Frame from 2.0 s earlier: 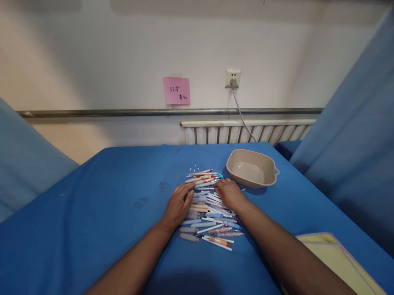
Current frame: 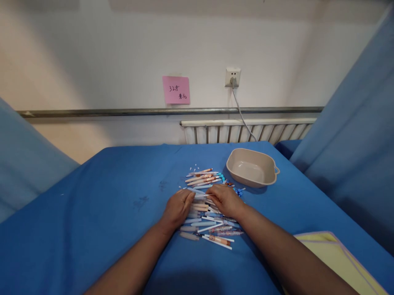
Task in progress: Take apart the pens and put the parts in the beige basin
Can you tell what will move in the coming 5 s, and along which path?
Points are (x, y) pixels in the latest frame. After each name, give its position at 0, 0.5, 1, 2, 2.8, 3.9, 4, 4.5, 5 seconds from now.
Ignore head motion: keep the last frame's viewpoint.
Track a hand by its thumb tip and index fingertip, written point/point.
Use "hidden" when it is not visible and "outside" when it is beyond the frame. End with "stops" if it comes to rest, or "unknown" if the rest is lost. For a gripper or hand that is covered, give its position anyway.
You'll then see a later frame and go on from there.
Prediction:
left hand: (195, 195)/(197, 197) (187, 189)/(188, 198) (196, 195)/(198, 192) (190, 193)/(194, 189) (194, 195)/(197, 187) (195, 195)/(197, 197) (195, 194)/(196, 196) (188, 188)/(187, 199) (188, 188)/(189, 186)
right hand: (208, 197)/(207, 197) (213, 192)/(212, 193) (212, 195)/(214, 196) (219, 190)/(217, 188) (217, 191)/(215, 187) (209, 196)/(208, 196) (209, 196)/(208, 196) (212, 193)/(211, 193) (217, 189)/(215, 188)

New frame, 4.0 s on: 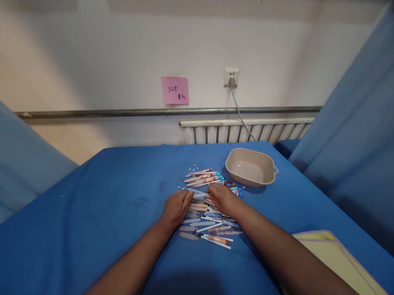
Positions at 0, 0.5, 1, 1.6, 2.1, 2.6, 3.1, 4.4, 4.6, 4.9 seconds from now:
left hand: (193, 194)/(195, 196) (187, 188)/(186, 200) (187, 188)/(188, 186) (198, 196)/(201, 191) (191, 193)/(194, 189) (189, 192)/(193, 187) (190, 192)/(192, 181) (197, 196)/(197, 188) (196, 197)/(199, 196) (197, 198)/(198, 186)
right hand: (208, 196)/(207, 196) (211, 193)/(210, 193) (216, 189)/(214, 188) (209, 194)/(208, 194) (216, 186)/(212, 184) (214, 189)/(215, 188) (215, 183)/(213, 183) (208, 196)/(207, 195) stops

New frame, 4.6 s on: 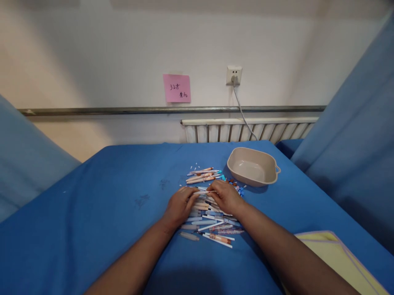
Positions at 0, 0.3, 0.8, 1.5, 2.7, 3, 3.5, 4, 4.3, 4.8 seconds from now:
peach and white pen: hidden hidden hidden hidden (202, 184) (200, 182) (201, 183) (195, 179) hidden hidden
left hand: (198, 195)/(200, 194) (199, 196)/(200, 184) (192, 189)/(193, 187) (190, 189)/(192, 185) (197, 184)/(199, 185) (197, 185)/(197, 177) (194, 183)/(196, 182) (182, 176)/(183, 175) (189, 180)/(190, 178) (189, 181)/(191, 179)
right hand: (209, 194)/(208, 194) (209, 194)/(208, 194) (217, 185)/(217, 184) (215, 189)/(216, 186) (206, 185)/(205, 187) (206, 184)/(204, 185) (205, 185)/(204, 186) (215, 183)/(215, 180) (209, 183)/(209, 180) (211, 181)/(209, 180)

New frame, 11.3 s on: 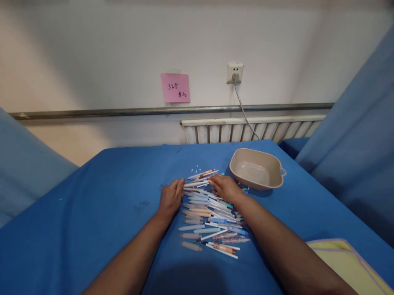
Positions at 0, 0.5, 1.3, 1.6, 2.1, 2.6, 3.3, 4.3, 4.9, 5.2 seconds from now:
left hand: (185, 181)/(186, 192) (183, 181)/(184, 183) (188, 186)/(191, 181) (185, 186)/(189, 182) (190, 186)/(193, 187) (184, 181)/(187, 182) (192, 187)/(194, 187) (187, 185)/(191, 182) stops
right hand: (210, 183)/(207, 183) (217, 186)/(217, 180) (211, 182)/(209, 178) (206, 182)/(206, 181) (204, 188)/(202, 187) (207, 184)/(206, 184) (207, 185)/(205, 185) (211, 178)/(208, 175) (210, 181)/(208, 179) (208, 184)/(206, 179)

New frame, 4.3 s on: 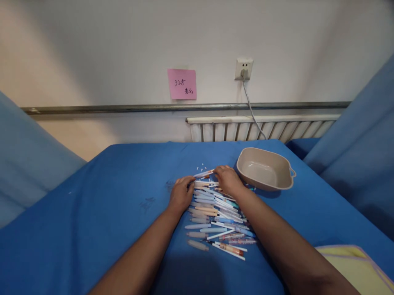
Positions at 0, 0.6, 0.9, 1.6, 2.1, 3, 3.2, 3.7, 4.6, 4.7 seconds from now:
right hand: (217, 176)/(214, 173) (216, 179)/(214, 177) (214, 182)/(211, 177) (207, 181)/(205, 181) (206, 183)/(205, 183) (205, 183)/(205, 183) (206, 182)/(206, 182) (215, 178)/(214, 176) (212, 176)/(211, 175) (211, 177)/(212, 177)

